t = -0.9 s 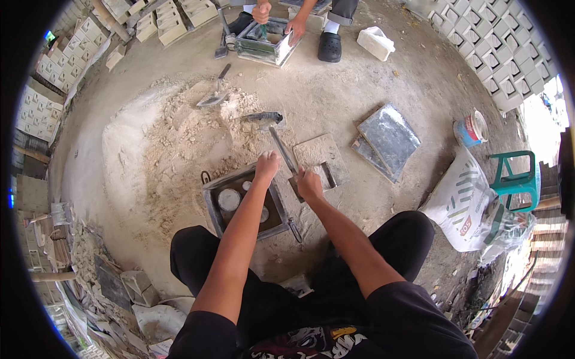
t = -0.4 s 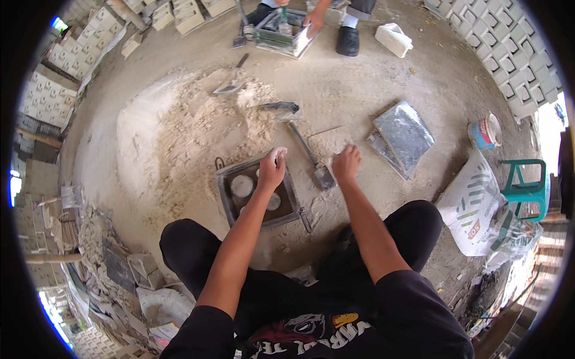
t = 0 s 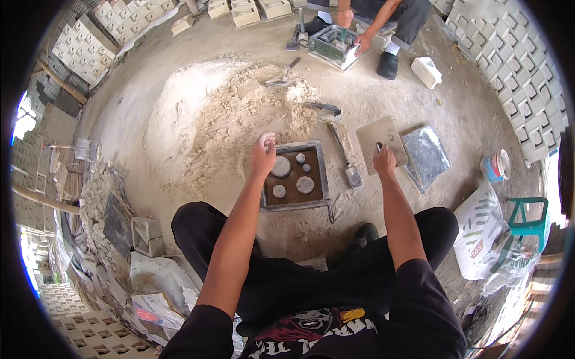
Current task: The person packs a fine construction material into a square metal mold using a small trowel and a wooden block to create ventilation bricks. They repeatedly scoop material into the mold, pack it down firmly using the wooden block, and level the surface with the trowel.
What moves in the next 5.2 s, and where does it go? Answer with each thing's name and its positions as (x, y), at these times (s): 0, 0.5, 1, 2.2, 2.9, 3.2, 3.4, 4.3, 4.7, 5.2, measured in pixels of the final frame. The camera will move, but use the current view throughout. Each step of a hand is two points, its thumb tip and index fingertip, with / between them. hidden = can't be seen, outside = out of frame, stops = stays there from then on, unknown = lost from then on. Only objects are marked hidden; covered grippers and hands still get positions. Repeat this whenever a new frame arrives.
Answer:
flat square wooden float with dark handle: (381, 144) (325, 118) (274, 126) (270, 117) (293, 177) (289, 178) (288, 175) (298, 128) (285, 119) (268, 121)
left hand: (273, 141)/(273, 135) (254, 138)/(253, 134) (260, 148)/(254, 148) (260, 149)/(256, 151) (270, 134)/(282, 143) (273, 140)/(283, 150) (273, 143)/(283, 152) (262, 139)/(260, 141) (260, 149)/(258, 151) (257, 151)/(255, 153)
right hand: (375, 148)/(383, 150) (326, 107)/(333, 104) (274, 120)/(280, 114) (271, 114)/(280, 115) (292, 170)/(302, 178) (289, 170)/(290, 180) (289, 159)/(287, 168) (299, 114)/(302, 124) (281, 115)/(291, 112) (260, 117)/(268, 120)

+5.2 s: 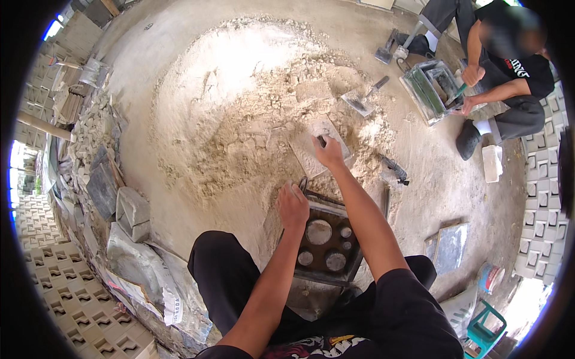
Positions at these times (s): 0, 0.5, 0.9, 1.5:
flat square wooden float with dark handle: (318, 145) (312, 139) (321, 133) (351, 275)
left hand: (293, 188)/(288, 183) (296, 186)/(292, 183) (296, 186)/(293, 187) (298, 190)/(305, 189)
right hand: (311, 138)/(318, 142) (313, 134)/(316, 138) (326, 135)/(329, 137) (354, 272)/(351, 273)

